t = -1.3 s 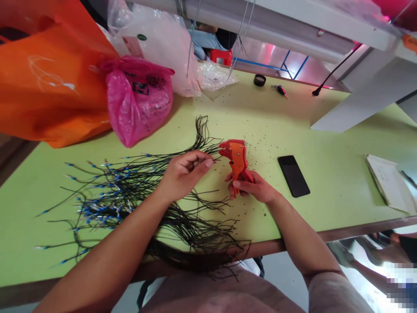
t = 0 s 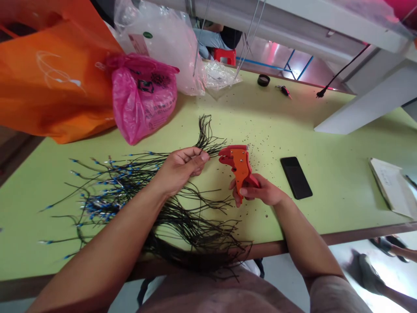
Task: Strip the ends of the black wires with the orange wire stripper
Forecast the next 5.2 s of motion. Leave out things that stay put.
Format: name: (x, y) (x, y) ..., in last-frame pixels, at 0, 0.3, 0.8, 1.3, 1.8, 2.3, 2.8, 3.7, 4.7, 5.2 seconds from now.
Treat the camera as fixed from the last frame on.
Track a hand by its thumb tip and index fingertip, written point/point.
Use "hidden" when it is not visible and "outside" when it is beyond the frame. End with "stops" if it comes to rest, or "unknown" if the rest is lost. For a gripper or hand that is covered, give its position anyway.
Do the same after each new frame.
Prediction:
left hand: (215, 158)/(205, 161) (217, 158)/(206, 162) (216, 164)/(209, 163) (216, 163)/(205, 165) (216, 163)/(204, 163) (215, 162)/(201, 165) (212, 162)/(201, 164) (211, 158)/(210, 165) (209, 166)/(207, 174) (210, 166)/(207, 175)
right hand: (239, 193)/(231, 190) (237, 194)/(230, 191) (231, 188)/(233, 197) (230, 183)/(235, 197) (235, 190)/(226, 197) (232, 184)/(232, 199) (229, 181)/(233, 200) (241, 189)/(225, 181) (236, 191)/(226, 194) (230, 185)/(237, 195)

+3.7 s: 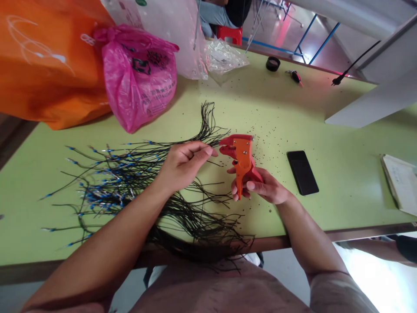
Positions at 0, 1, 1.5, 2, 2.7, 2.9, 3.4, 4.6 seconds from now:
orange wire stripper: (243, 161) (238, 165) (238, 162) (265, 146) (263, 144) (263, 144) (264, 145) (247, 158)
bunch of black wires with blue tips: (154, 156) (154, 158) (152, 158) (154, 160) (173, 153) (166, 158) (172, 155) (163, 160)
left hand: (214, 151)/(213, 157) (213, 160)/(210, 167) (214, 159)/(211, 168) (222, 160)/(223, 163) (232, 190)/(235, 188) (217, 154)/(216, 152) (217, 147)/(214, 147) (223, 147)/(219, 149)
right hand: (247, 185)/(230, 175) (241, 187)/(230, 189) (235, 181)/(241, 191) (260, 158)/(245, 163) (252, 156)/(245, 158) (253, 155)/(246, 157) (252, 155)/(247, 159) (244, 183)/(236, 179)

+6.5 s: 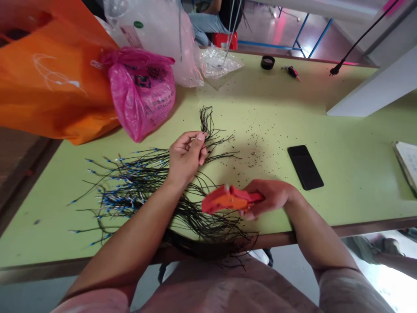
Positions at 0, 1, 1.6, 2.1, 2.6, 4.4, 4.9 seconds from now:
orange wire stripper: (231, 200) (240, 159) (237, 154) (297, 128) (267, 136) (258, 149) (242, 156)
bunch of black wires with blue tips: (158, 160) (161, 159) (159, 158) (163, 160) (177, 157) (144, 161) (157, 159)
left hand: (210, 136)/(206, 138) (222, 154)/(215, 158) (219, 153)/(212, 156) (220, 160)/(213, 162) unknown
right hand: (247, 223)/(246, 215) (239, 182)/(238, 183) (232, 171)/(244, 182) (277, 139)/(271, 146) (251, 154)/(250, 156) (248, 173)/(246, 171) (240, 179)/(238, 176)

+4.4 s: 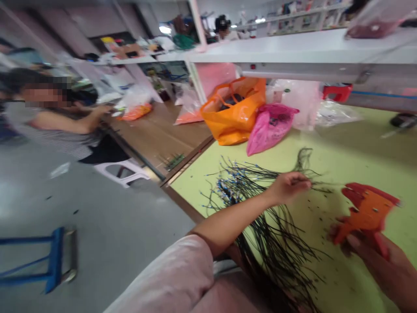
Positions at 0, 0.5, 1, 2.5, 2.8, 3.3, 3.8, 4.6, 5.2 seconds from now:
orange wire stripper: (366, 216) (345, 214) (339, 215) (332, 213) (336, 213) (338, 210) (352, 211) (337, 212) (343, 212)
bunch of black wires with blue tips: (261, 176) (269, 179) stops
left hand: (320, 186)/(307, 185) (316, 194)/(305, 192) (315, 197)/(303, 194) (320, 195)/(306, 191) (321, 201)/(308, 195) (321, 199)/(307, 193) (319, 194)/(306, 191) (323, 198)/(306, 195) (323, 191)/(308, 190)
right hand: (341, 236)/(336, 231) (340, 238)/(330, 232) (341, 244)/(327, 235) (329, 233)/(321, 237) (331, 231)/(325, 237) (329, 222)/(334, 243) (346, 233)/(333, 232) (328, 225)/(324, 239) (346, 232)/(321, 231)

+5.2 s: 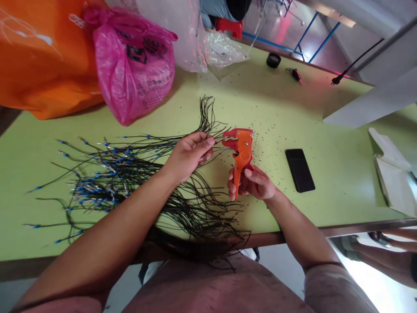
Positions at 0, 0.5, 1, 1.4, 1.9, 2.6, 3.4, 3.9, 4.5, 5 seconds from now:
orange wire stripper: (243, 154) (255, 149) (248, 155) (250, 154) (240, 158) (244, 159) (251, 160) (249, 178) stops
black smartphone: (300, 170) (300, 170) (300, 170) (300, 170) (300, 170) (300, 170) (300, 170) (300, 170) (295, 166) (287, 135)
bunch of black wires with blue tips: (150, 149) (150, 149) (149, 150) (150, 150) (150, 149) (150, 149) (151, 152) (165, 153) (147, 151) (153, 149)
left hand: (222, 141)/(213, 145) (219, 145)/(210, 146) (221, 146)/(212, 148) (223, 149)/(214, 152) (220, 149)/(209, 154) (219, 146)/(208, 148) (213, 137)/(205, 140) (219, 141)/(209, 143) stops
right hand: (245, 171)/(231, 178) (255, 173)/(241, 171) (251, 181)/(237, 178) (252, 181)/(238, 178) (237, 176)/(236, 185) (260, 172)/(228, 182) (247, 179)/(249, 172) (248, 189)/(256, 172) (287, 170)/(297, 164) (300, 129)/(286, 133)

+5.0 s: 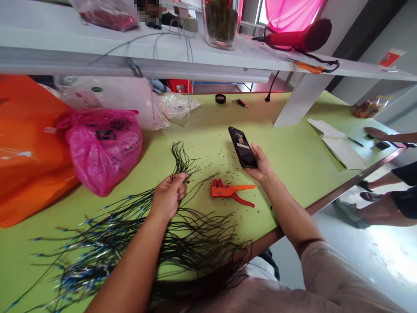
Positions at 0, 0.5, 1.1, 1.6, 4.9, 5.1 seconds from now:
orange wire stripper: (230, 191) (230, 191) (230, 191) (230, 191) (230, 191) (235, 179)
black smartphone: (243, 148) (233, 153) (231, 156) (230, 155) (273, 161) (273, 161)
bunch of black wires with blue tips: (137, 204) (142, 203) (146, 201) (146, 198) (155, 199) (152, 200)
right hand: (248, 141)/(243, 146) (236, 173)/(232, 150) (232, 174)/(231, 155) (230, 175)/(229, 156) (242, 203)/(237, 186) (246, 189)/(241, 176)

